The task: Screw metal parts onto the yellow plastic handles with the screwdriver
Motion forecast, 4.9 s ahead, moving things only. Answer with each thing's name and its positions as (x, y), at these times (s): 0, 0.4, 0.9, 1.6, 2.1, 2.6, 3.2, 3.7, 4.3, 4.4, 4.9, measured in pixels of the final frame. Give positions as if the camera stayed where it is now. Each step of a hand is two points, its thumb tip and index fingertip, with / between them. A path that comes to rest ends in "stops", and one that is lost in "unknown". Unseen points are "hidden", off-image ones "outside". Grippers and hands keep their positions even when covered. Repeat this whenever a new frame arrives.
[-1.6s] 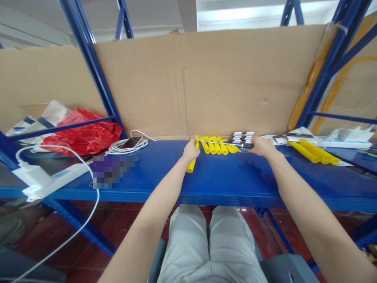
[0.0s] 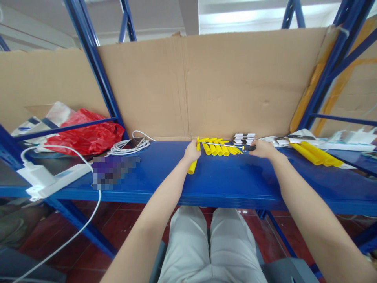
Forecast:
black-handled screwdriver: (239, 147) (241, 148) (231, 153) (223, 158) stops
yellow T-shaped plastic handle: (194, 157) (194, 157) (195, 154) (214, 150) (214, 151) (214, 150) (209, 150) (204, 151) (206, 151) (210, 152) (242, 150)
left hand: (198, 151)/(199, 144) (197, 151)/(198, 144) (199, 145)/(199, 136) (214, 151)/(221, 140) (215, 152)/(224, 141) (216, 152)/(225, 141) (213, 149)/(217, 136) (209, 146)/(207, 135) (212, 145)/(211, 135) (216, 144)/(214, 135) (248, 144)/(249, 142)
right hand: (250, 151)/(248, 150) (252, 151)/(251, 150) (244, 156)/(241, 153) (225, 147)/(225, 146) (224, 144)/(225, 146) (223, 144)/(226, 145) (231, 144)/(232, 144) (252, 151)/(253, 154) (253, 150)/(251, 151) (254, 148)/(252, 148) (254, 142)/(251, 142)

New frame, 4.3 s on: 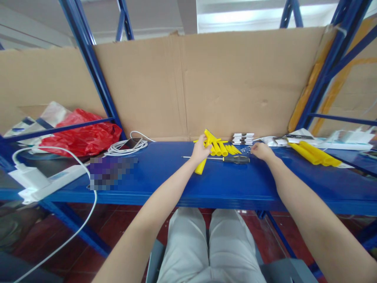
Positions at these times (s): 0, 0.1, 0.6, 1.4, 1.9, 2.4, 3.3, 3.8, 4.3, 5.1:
yellow T-shaped plastic handle: (204, 152) (208, 153) (240, 150) (216, 141) (213, 152) (213, 152) (211, 152) (211, 153) (211, 152) (215, 155)
thin metal blade: hidden hidden hidden hidden hidden (230, 146) (240, 139) (248, 144) (255, 149) hidden
left hand: (211, 146)/(209, 135) (215, 144)/(213, 135) (246, 145)/(247, 142) (220, 138)/(224, 125) (215, 152)/(227, 148) (215, 152)/(227, 146) (212, 152)/(224, 146) (213, 152)/(223, 147) (214, 152)/(224, 148) (218, 153)/(230, 145)
right hand: (252, 150)/(250, 151) (253, 148)/(250, 149) (253, 142)/(249, 142) (249, 151)/(243, 151) (238, 145)/(236, 149) (230, 147)/(231, 148) (242, 141)/(243, 144) unknown

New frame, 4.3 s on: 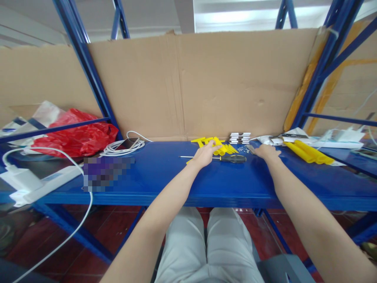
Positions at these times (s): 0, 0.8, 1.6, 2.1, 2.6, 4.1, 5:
yellow T-shaped plastic handle: (209, 152) (213, 154) (211, 151) (211, 151) (211, 151) (228, 143) (226, 147)
left hand: (211, 151)/(221, 147) (216, 153)/(227, 144) (211, 151)/(220, 144) (211, 151)/(221, 144) (211, 151)/(221, 144) (225, 160)/(230, 149) (206, 151)/(200, 145)
right hand: (251, 145)/(257, 145) (231, 143)/(224, 143) (234, 146)/(230, 146) (237, 145)/(236, 144) (235, 147)/(234, 146) (236, 131)/(236, 129) (221, 143)/(220, 141)

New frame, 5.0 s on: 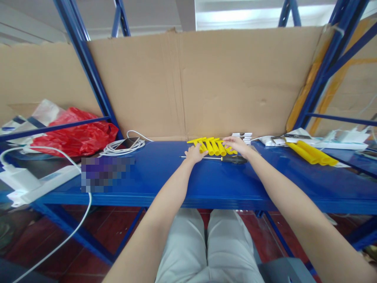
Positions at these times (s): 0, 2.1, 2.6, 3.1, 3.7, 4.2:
yellow T-shaped plastic handle: (310, 149) (310, 149) (310, 149) (283, 133) (240, 107) (217, 137)
black and white card sleeve: hidden hidden (296, 136) (271, 119) (235, 94) (209, 129)
left hand: (207, 151)/(201, 145) (201, 152)/(202, 147) (204, 153)/(205, 148) (207, 153)/(207, 150) (212, 141)/(207, 134) (206, 134)/(205, 134)
right hand: (222, 143)/(221, 141) (245, 136)/(243, 136) (305, 147)/(315, 145) unknown

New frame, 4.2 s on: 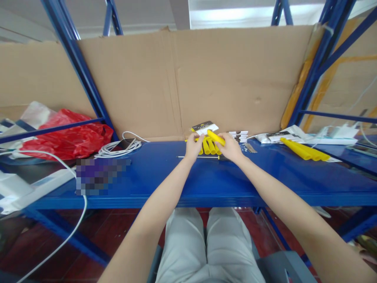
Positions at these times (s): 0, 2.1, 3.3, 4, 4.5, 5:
black-handled screwdriver: (216, 157) (216, 157) (216, 157) (216, 157) (216, 157) (230, 138)
yellow T-shaped plastic handle: (213, 136) (193, 142) (193, 143) (197, 145) (196, 149) (195, 149)
black and white card sleeve: (205, 128) (207, 143) (239, 124) (233, 134) (232, 131) (232, 131)
left hand: (203, 133)/(202, 133) (206, 132)/(206, 137) (199, 143)/(196, 135) (201, 143)/(192, 132) (201, 143)/(203, 139) (200, 143)/(199, 140)
right hand: (216, 142)/(215, 136) (213, 133)/(222, 143) (246, 123)/(247, 123) (232, 136)/(231, 135) (231, 160)/(229, 157) (245, 134)/(238, 128)

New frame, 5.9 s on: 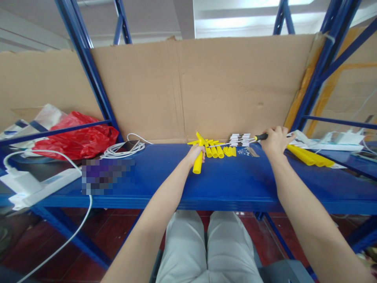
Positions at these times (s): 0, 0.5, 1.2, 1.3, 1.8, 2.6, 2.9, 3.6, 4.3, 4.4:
black-handled screwdriver: (249, 139) (244, 137) (245, 142) (245, 142) (244, 141) (243, 141) (242, 143) (240, 144) stops
left hand: (206, 151)/(206, 146) (201, 146)/(203, 145) (201, 152)/(201, 148) (201, 153)/(202, 149) (202, 153)/(203, 150) (202, 154)/(204, 151) (200, 154)/(203, 151) stops
right hand: (263, 135)/(260, 134) (251, 146)/(253, 144) (252, 143)/(253, 141) (253, 142)/(253, 141) (251, 143)/(251, 140) (253, 142)/(253, 138) (251, 144)/(251, 140) (247, 147)/(251, 142) stops

